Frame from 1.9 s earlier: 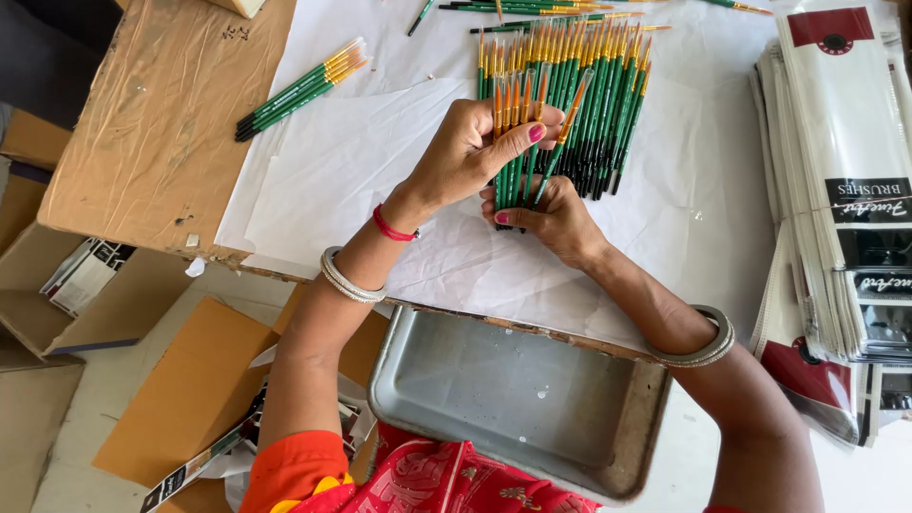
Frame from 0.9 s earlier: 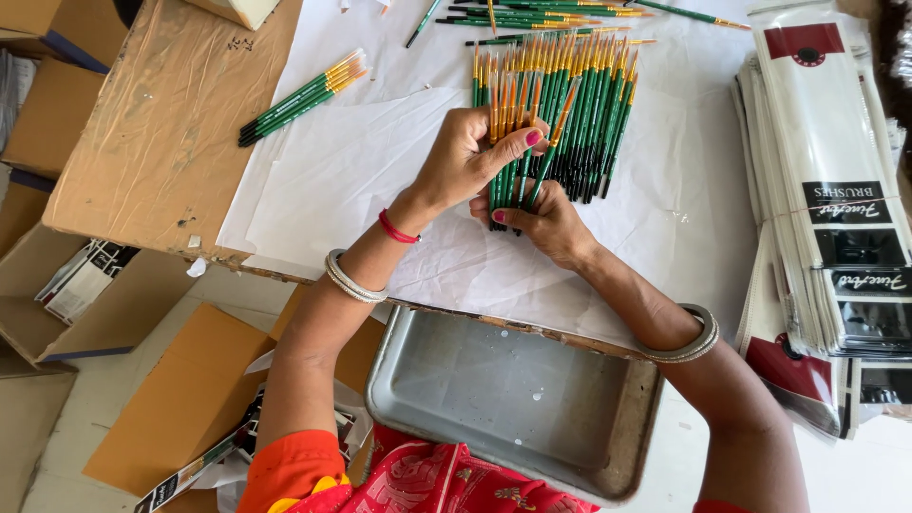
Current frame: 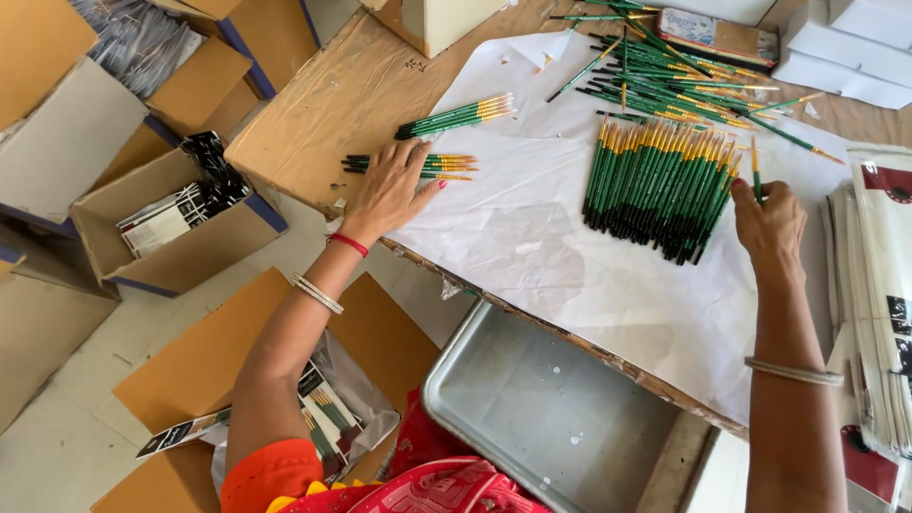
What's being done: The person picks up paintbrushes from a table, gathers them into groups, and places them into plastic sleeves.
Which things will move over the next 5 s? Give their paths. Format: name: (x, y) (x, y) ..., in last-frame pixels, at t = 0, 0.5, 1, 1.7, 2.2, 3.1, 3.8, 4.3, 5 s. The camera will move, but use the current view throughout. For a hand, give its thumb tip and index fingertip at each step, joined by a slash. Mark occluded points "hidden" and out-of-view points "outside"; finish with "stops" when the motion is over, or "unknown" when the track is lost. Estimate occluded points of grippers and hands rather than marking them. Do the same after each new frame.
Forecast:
small bunch of green paintbrushes: (409, 165) (417, 168) (388, 167) stops
bundle of green paintbrushes: hidden (739, 206) (792, 322) (706, 334) (697, 328) (699, 324) (712, 332) (697, 329) (694, 324)
few green paintbrushes: hidden hidden hidden hidden hidden (639, 270) (727, 103) hidden hidden
left hand: (442, 185)/(427, 142) (415, 164)/(415, 128) (463, 171)/(478, 156) (723, 308)/(734, 294) (703, 294)/(714, 289) (676, 280)/(678, 278) (775, 111)/(774, 88) (684, 298)/(685, 296) (684, 296)/(677, 290)
right hand: (737, 181)/(751, 200) (722, 201)/(755, 211) (737, 313)/(737, 312) (627, 338)/(637, 319) (621, 338)/(633, 319) (625, 333)/(627, 312) (639, 341)/(643, 323) (620, 338)/(630, 318) (623, 331)/(634, 313)

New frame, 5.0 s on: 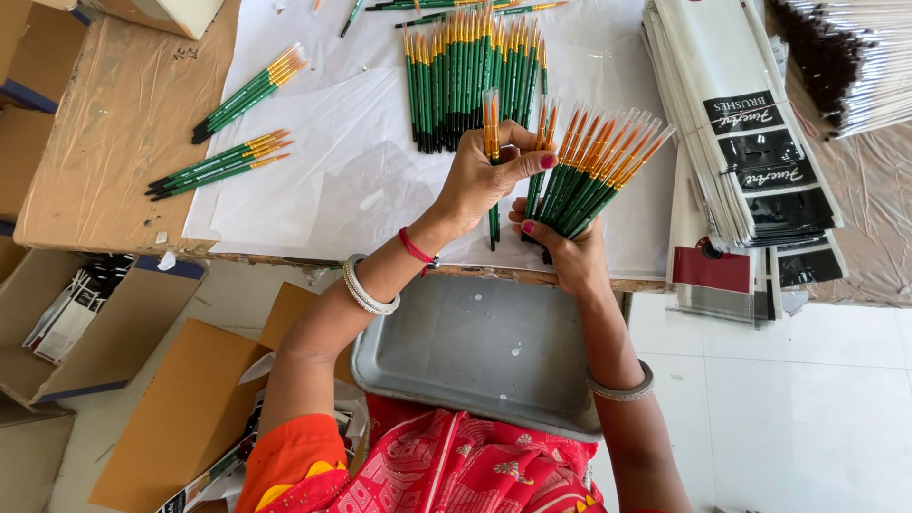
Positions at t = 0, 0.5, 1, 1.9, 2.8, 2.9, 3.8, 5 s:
bundle of green paintbrushes: (587, 182) (601, 185) (600, 154) (568, 166) (574, 166) (578, 164) (547, 177) (536, 193)
small bunch of green paintbrushes: (492, 167) (450, 183) (310, 162) (302, 165) stops
left hand: (550, 160)/(546, 157) (482, 175)/(479, 164) (348, 151)/(320, 124) (416, 139)/(427, 122) (555, 175)/(570, 155) (555, 173)/(555, 179) (552, 206)/(568, 192) (519, 183)/(521, 170)
right hand: (527, 221)/(530, 198) (537, 221)/(534, 206) (567, 200)/(560, 182) (526, 205)/(516, 199) (532, 207)/(530, 185) (533, 208)/(529, 187) (523, 220)/(524, 199) (498, 239)/(497, 225)

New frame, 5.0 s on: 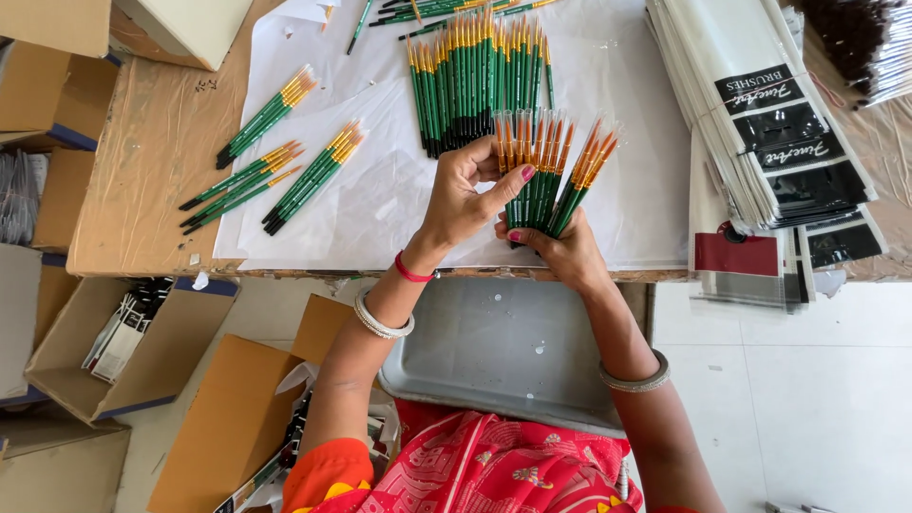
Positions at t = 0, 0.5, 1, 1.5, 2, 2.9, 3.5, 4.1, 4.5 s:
bundle of green paintbrushes: (549, 181) (551, 178) (551, 177) (556, 180) (556, 182) (565, 180) (588, 178) (572, 174) (562, 174)
left hand: (529, 172)/(530, 158) (545, 175)/(553, 150) (550, 176)/(552, 155) (525, 165)/(527, 159) (560, 194)/(559, 178) (437, 18)/(448, 4) (427, 30)/(444, 18) (582, 188)/(595, 160) (565, 164)/(585, 148)
right hand: (512, 232)/(511, 218) (517, 231)/(508, 214) (517, 234)/(509, 211) (520, 231)/(510, 210) (520, 236)/(518, 206) (523, 238)/(513, 217) (533, 217)/(523, 202) (521, 223)/(517, 208) (523, 218)/(517, 203)

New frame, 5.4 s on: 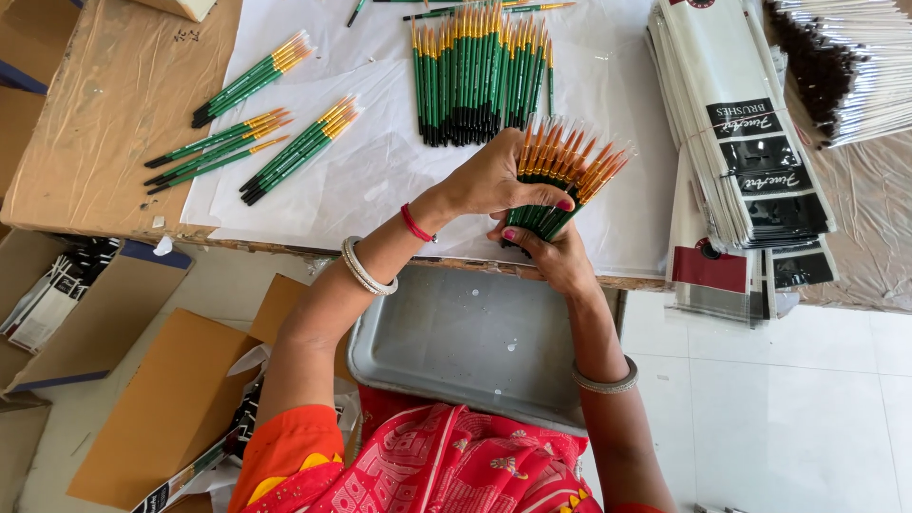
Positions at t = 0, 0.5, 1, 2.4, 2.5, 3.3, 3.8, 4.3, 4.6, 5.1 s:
bundle of green paintbrushes: (556, 188) (549, 184) (550, 183) (541, 205) (535, 218) (562, 190) (553, 181) (550, 179) (554, 179) (579, 185)
single green paintbrush: hidden hidden hidden (443, 34) outside hidden hidden hidden hidden hidden
left hand: (571, 204)/(585, 177) (559, 190)/(578, 171) (525, 152)/(550, 128) (423, 9)/outside outside (577, 199)/(586, 179) (566, 175)/(579, 161) (556, 165)/(561, 155) (552, 161)/(566, 149) (529, 145)/(551, 137)

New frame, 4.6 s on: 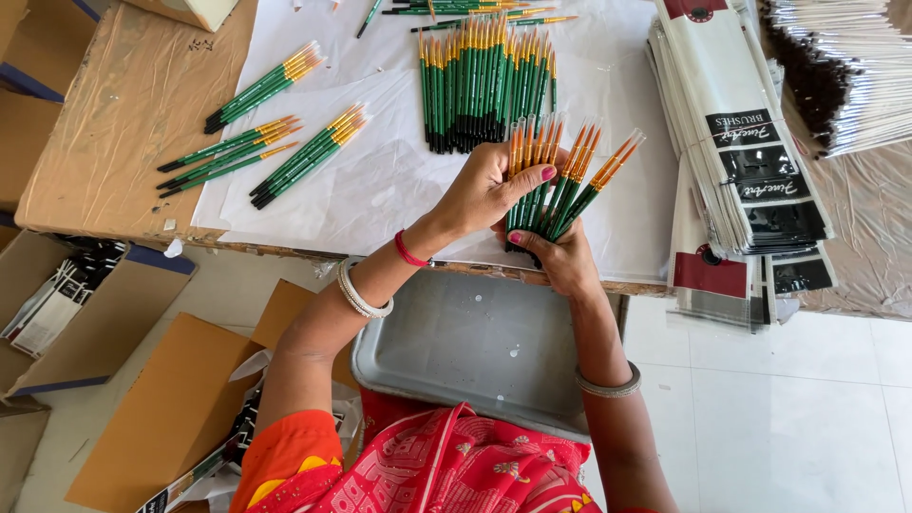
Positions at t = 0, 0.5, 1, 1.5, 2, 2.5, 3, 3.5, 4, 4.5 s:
bundle of green paintbrushes: (553, 188) (577, 194) (603, 172) (644, 196) (554, 189) (544, 185) (531, 185) (535, 179) (532, 178) (522, 177)
small bunch of green paintbrushes: hidden (511, 175) (442, 184) (350, 195) stops
left hand: (551, 170)/(564, 159) (528, 154)/(550, 147) (463, 180)/(451, 164) (413, 221)/(382, 178) (440, 199)/(431, 171) (579, 192)/(583, 182) (559, 184)/(576, 176) (514, 153)/(525, 166) (515, 159)/(520, 174) (541, 172)/(545, 162)
right hand: (513, 234)/(512, 219) (514, 230)/(512, 211) (566, 203)/(548, 200) (618, 199)/(604, 212) (520, 226)/(509, 221) (504, 233)/(495, 229) stops

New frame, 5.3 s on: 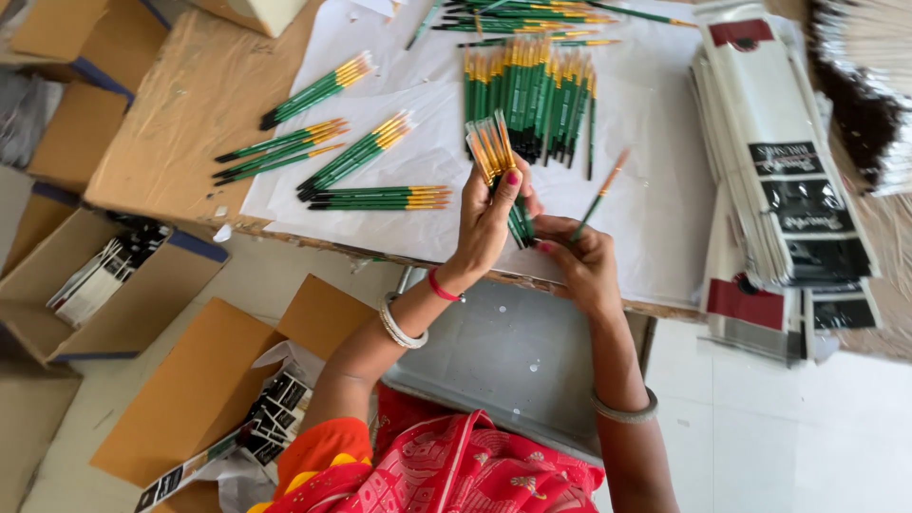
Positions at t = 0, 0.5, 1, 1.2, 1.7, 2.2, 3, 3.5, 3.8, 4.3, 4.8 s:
bundle of green paintbrushes: (502, 180) (496, 218) (475, 227) (471, 231) (464, 220) (505, 227) stops
bundle of green paintbrushes: hidden hidden (578, 118) (577, 126) (624, 99) (662, 244) (605, 217) (603, 217) (608, 216) (595, 219) (605, 217)
single green paintbrush: (597, 201) (656, 201) (617, 95) hidden hidden hidden hidden hidden hidden hidden hidden
single green paintbrush: hidden hidden hidden hidden hidden hidden hidden hidden hidden (652, 154) (588, 206)
left hand: (515, 172)/(523, 170) (532, 231)/(503, 209) (514, 253)/(490, 210) (510, 257)/(487, 213) (497, 239)/(476, 201) (541, 192)/(552, 178) (619, 214)/(628, 200) (624, 220)/(626, 205) (621, 217)/(624, 199) (651, 146)/(654, 133) (590, 206)/(594, 178)
right hand: (538, 246)/(531, 233) (630, 214)/(617, 205) (606, 105)/(617, 125) (565, 113)/(609, 107) (627, 130)/(629, 134) (597, 261)/(588, 256) (564, 266)/(559, 251) stops

